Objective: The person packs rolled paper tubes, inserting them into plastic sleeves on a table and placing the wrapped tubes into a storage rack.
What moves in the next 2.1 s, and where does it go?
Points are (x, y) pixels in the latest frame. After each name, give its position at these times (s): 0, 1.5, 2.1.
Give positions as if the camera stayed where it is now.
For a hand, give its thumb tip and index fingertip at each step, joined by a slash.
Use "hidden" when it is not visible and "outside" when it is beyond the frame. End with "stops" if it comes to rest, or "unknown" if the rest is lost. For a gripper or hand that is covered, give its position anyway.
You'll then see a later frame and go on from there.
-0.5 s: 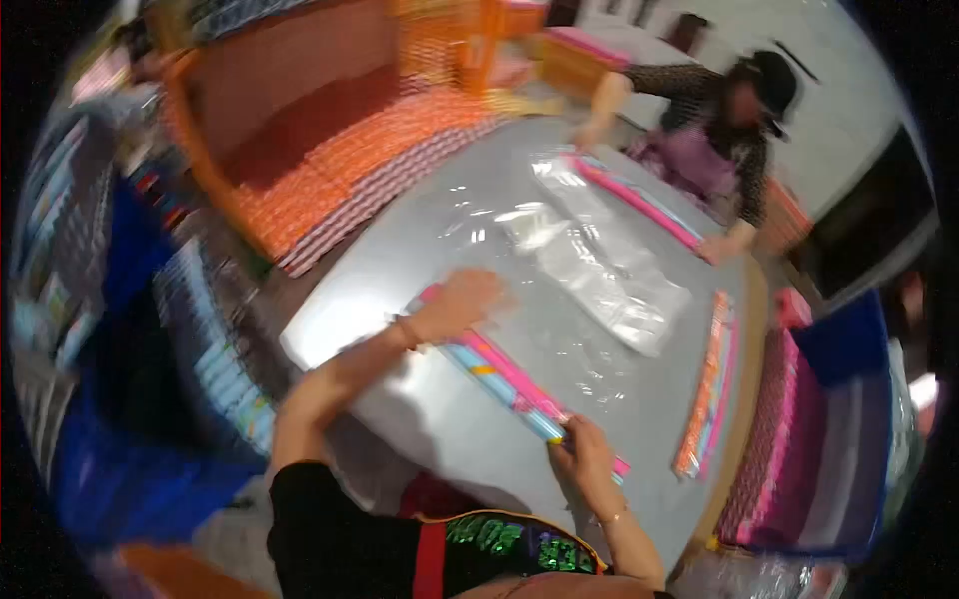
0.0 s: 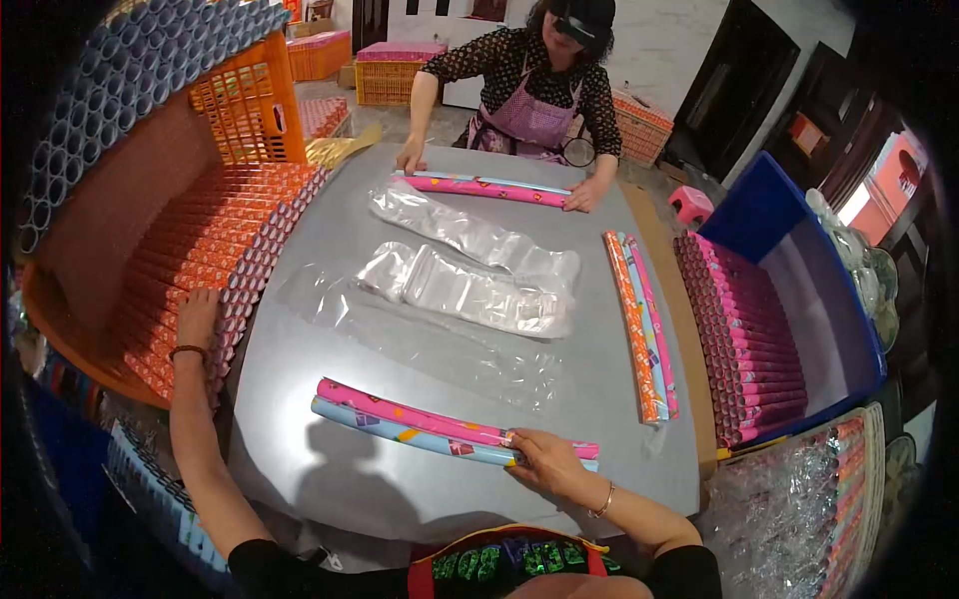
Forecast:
orange patterned paper tube: hidden (291, 433) (401, 465)
left hand: (207, 314)/(211, 294) (429, 494)/(430, 491) (557, 522)/(563, 509)

